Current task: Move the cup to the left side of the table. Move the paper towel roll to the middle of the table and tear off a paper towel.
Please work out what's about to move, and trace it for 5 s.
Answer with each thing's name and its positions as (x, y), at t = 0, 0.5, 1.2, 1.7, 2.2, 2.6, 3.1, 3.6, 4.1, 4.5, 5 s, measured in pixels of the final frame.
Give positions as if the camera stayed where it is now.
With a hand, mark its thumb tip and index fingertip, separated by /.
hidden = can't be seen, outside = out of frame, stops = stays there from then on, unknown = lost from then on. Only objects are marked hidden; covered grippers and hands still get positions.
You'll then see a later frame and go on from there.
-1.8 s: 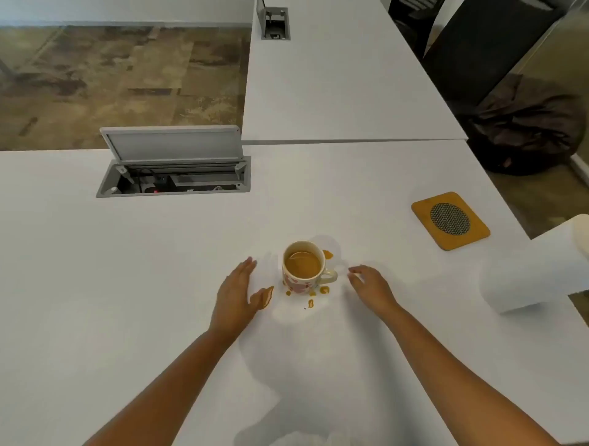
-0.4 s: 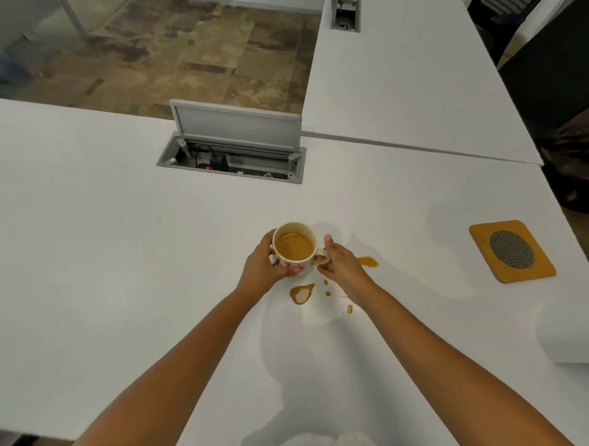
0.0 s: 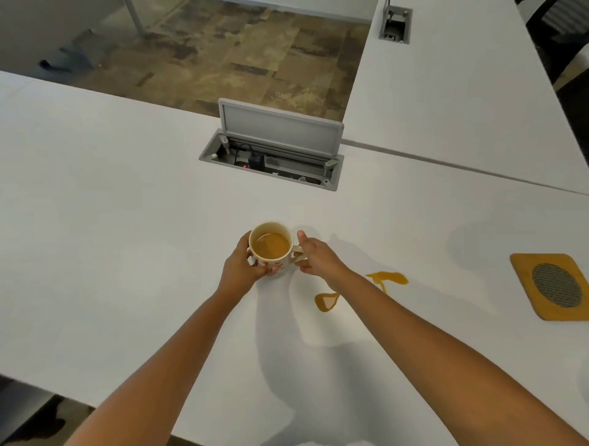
white mug with pink hearts: (271, 247) (251, 253) (263, 257) stops
white paper towel roll: (583, 391) (583, 391) (583, 391) (583, 391) (583, 391) outside outside outside (585, 338) (567, 317) (574, 324)
white paper towel sheet: hidden hidden hidden hidden hidden hidden hidden hidden hidden (565, 358) outside
left hand: (278, 264)/(259, 231) (258, 268)/(239, 236) (302, 288)/(290, 256) (423, 295)/(429, 278) (512, 324)/(523, 312) (536, 337)/(547, 332) (515, 334)/(527, 330) (496, 323)/(506, 289) (497, 297)/(560, 256) (487, 286)/(549, 278) (502, 288)/(549, 273)
right hand: (299, 230)/(294, 244) (279, 230)/(278, 245) (347, 264)/(333, 275) (463, 302)/(454, 298) outside outside outside outside (569, 328)/(588, 285) outside outside

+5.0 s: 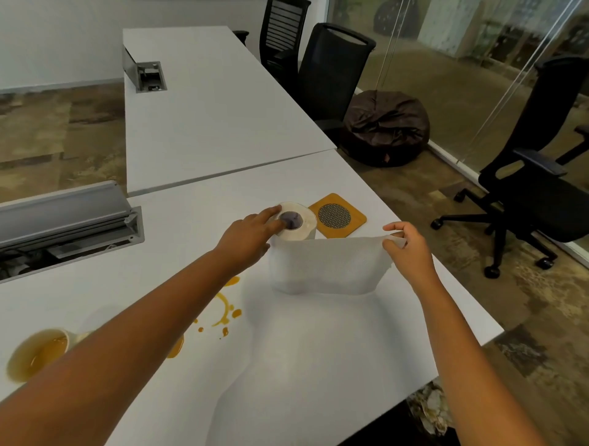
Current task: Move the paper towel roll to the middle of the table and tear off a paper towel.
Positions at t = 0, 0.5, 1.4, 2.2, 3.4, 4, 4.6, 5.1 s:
white paper towel sheet: (342, 265) (339, 273) (339, 282) (340, 284) (349, 298) (351, 300) (352, 310) (337, 312)
left hand: (270, 244)/(286, 217) (284, 246)/(284, 218) (296, 239)/(286, 217) (296, 238)/(283, 220) (285, 252)/(281, 223) (287, 250)/(283, 221) stops
right hand: (382, 238)/(384, 225) (359, 234)/(367, 213) (307, 249)/(306, 241) (314, 257)/(313, 250) (345, 271)/(359, 261) (350, 280)/(361, 279) (357, 295)/(365, 290) (306, 280)/(317, 261)

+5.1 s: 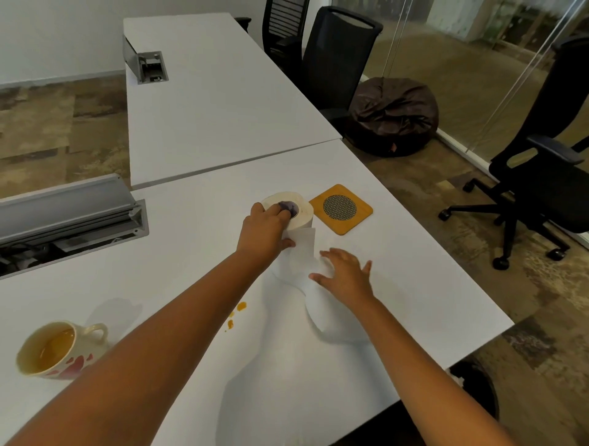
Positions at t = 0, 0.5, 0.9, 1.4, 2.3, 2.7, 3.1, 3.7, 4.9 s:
white paper towel sheet: (342, 305) (334, 308) (331, 307) (333, 314) (328, 314) (327, 316) (330, 324) (338, 332) (299, 338)
right hand: (311, 273)/(322, 254) (314, 270)/(315, 271) (312, 261)/(313, 258) (321, 261)/(320, 263) (320, 254)/(316, 258) (312, 269)/(325, 285) (324, 271)/(333, 290) (310, 292)/(325, 290) (294, 237)/(320, 195)

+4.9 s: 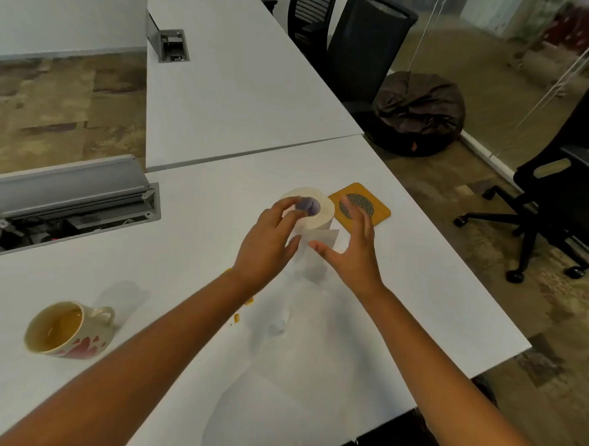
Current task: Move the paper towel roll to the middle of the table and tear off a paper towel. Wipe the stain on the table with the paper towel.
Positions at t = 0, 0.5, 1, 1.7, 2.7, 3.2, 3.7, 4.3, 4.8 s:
white paper towel roll: (306, 232) (341, 226) (423, 244) (415, 257) stops
white paper towel sheet: (308, 345) (316, 351) (325, 345) (247, 269) (201, 303) (203, 299) (203, 299) (209, 303) (208, 302)
left hand: (302, 238)/(302, 212) (282, 341)/(272, 313) (276, 322)/(273, 322) (215, 283)/(220, 289) (166, 349)/(153, 332) (161, 349)/(156, 332) (162, 349)/(156, 333) (150, 343)/(158, 337) (149, 353)/(155, 339)
right hand: (311, 239)/(342, 197) (336, 224)/(352, 203) (421, 232)/(450, 219) (417, 216)/(469, 199) (237, 304)/(244, 273) (201, 315)/(204, 280) (199, 313)/(206, 278) (206, 283)/(216, 257) (205, 281)/(215, 258)

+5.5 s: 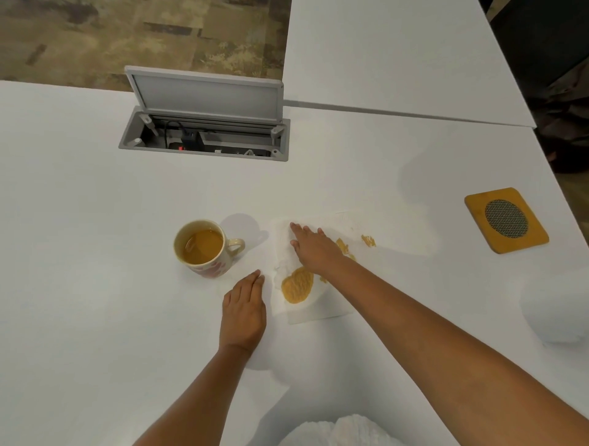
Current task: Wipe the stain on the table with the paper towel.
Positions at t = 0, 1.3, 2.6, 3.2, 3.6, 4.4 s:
white paper towel sheet: (324, 267) (328, 268) (314, 290) (317, 285) (358, 243) (382, 291)
right hand: (295, 240)/(295, 223) (362, 230)/(358, 225) (315, 320)/(319, 312) (294, 296)/(282, 276) (346, 250)/(346, 227) (383, 317)/(392, 270)

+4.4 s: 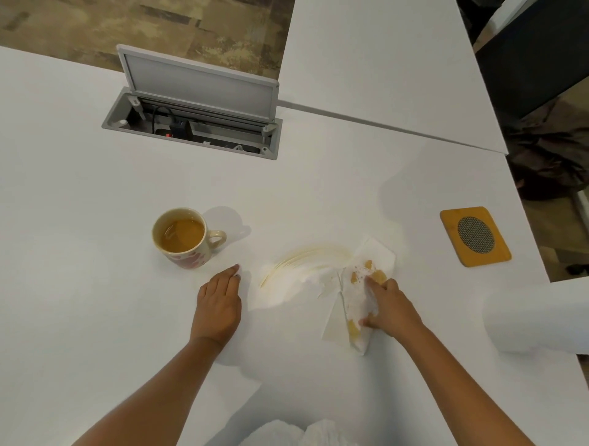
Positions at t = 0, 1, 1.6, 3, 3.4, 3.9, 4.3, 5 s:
white paper towel sheet: (357, 294) (333, 255) (377, 258) (263, 290) (385, 270) (257, 266) (390, 276) (387, 254)
right hand: (356, 320)/(368, 275) (306, 270)/(331, 246) (368, 273)/(372, 251) (274, 299)/(260, 280) (392, 279)/(390, 258) (275, 281)/(260, 252) (398, 305)/(389, 270) (395, 271)/(396, 244)

